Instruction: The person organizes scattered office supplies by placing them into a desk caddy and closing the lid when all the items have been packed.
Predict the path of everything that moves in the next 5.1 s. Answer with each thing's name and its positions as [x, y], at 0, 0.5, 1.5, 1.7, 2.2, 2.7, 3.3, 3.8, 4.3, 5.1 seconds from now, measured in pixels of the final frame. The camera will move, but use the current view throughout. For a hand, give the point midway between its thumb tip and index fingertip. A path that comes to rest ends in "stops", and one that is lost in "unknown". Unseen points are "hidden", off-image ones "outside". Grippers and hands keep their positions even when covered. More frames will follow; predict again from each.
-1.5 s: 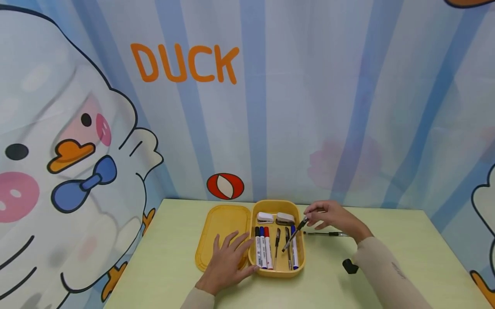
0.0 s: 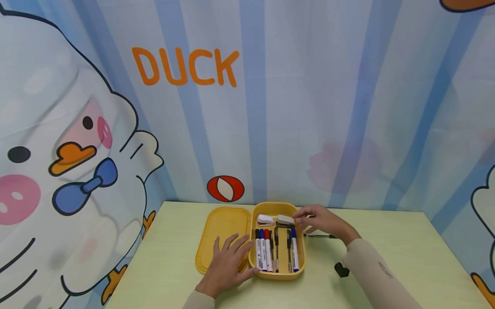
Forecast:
right hand: [291, 214] [305, 215] [329, 219] [332, 220] [337, 219] [337, 225] [335, 228] [334, 230] [335, 229] [341, 222]

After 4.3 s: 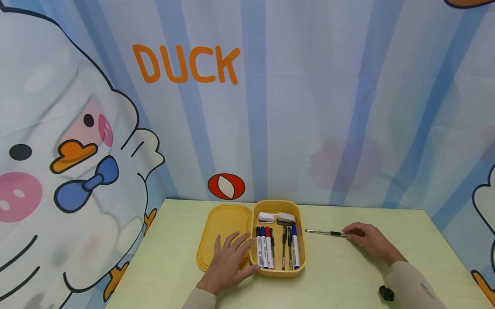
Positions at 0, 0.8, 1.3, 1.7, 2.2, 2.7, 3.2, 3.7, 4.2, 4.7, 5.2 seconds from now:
black and clear pen: [328, 233] [332, 229] [333, 227] [335, 229] [334, 229] [332, 229] [326, 227] [314, 227] [302, 230] [294, 235] [290, 239]
right hand: [336, 227] [342, 220] [345, 217] [346, 215] [344, 211] [340, 209] [334, 206] [320, 203] [307, 206] [298, 209] [292, 210]

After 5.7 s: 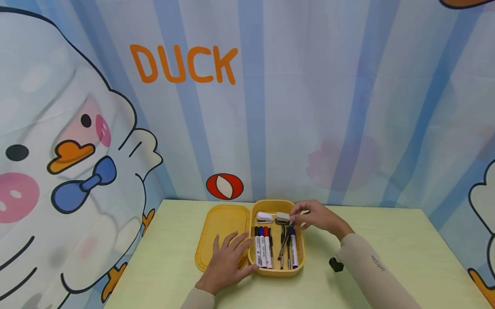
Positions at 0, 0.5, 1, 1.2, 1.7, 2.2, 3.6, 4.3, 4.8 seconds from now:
right hand: [287, 213] [285, 211] [285, 210] [288, 209] [297, 210] [308, 217] [306, 252] [296, 262] [286, 265]

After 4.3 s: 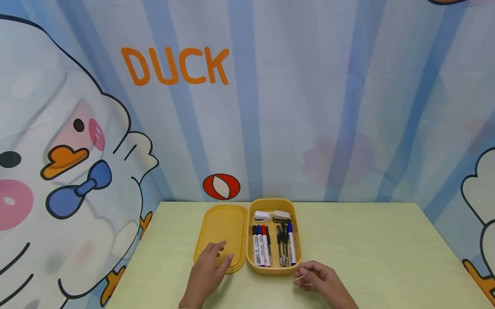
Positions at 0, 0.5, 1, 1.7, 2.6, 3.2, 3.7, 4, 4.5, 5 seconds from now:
yellow plastic lid: [222, 239] [222, 239] [222, 239] [222, 239] [221, 240] [219, 241] [219, 242] [219, 241] [220, 236] [240, 227]
left hand: [231, 241] [213, 236] [198, 244] [196, 252] [198, 257] [194, 253] [194, 254] [192, 253] [194, 249] [215, 240]
right hand: [293, 259] [283, 262] [270, 268] [250, 268] [244, 264] [239, 259] [238, 259] [234, 259] [235, 252] [257, 242]

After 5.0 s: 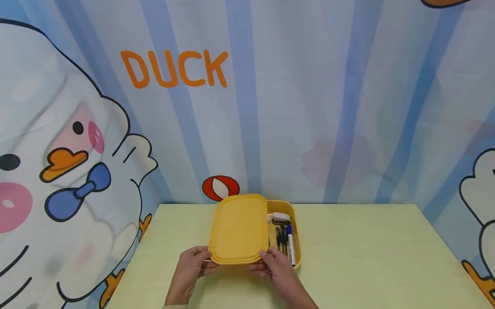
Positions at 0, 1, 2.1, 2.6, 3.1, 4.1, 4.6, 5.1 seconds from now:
yellow plastic lid: [239, 228] [274, 225] [289, 215] [291, 224] [287, 231] [291, 232] [292, 234] [285, 229]
left hand: [214, 242] [247, 237] [261, 226] [278, 208] [292, 212] [291, 216] [285, 215] [278, 210]
right hand: [256, 243] [293, 237] [305, 226] [304, 228] [294, 236] [290, 241] [305, 229] [302, 238]

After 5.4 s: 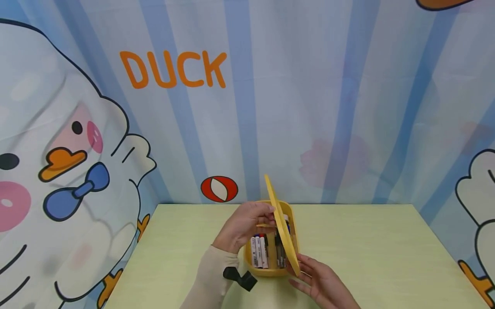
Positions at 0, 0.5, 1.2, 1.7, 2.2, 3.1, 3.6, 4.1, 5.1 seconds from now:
yellow plastic lid: [282, 226] [276, 223] [273, 225] [271, 229] [271, 232] stops
left hand: [273, 207] [257, 209] [243, 218] [243, 225] [245, 230] [247, 234] [249, 238] [250, 243] [258, 236]
right hand: [291, 244] [296, 243] [300, 237] [296, 240] [295, 241] [293, 244] [291, 244] [288, 242] [283, 237]

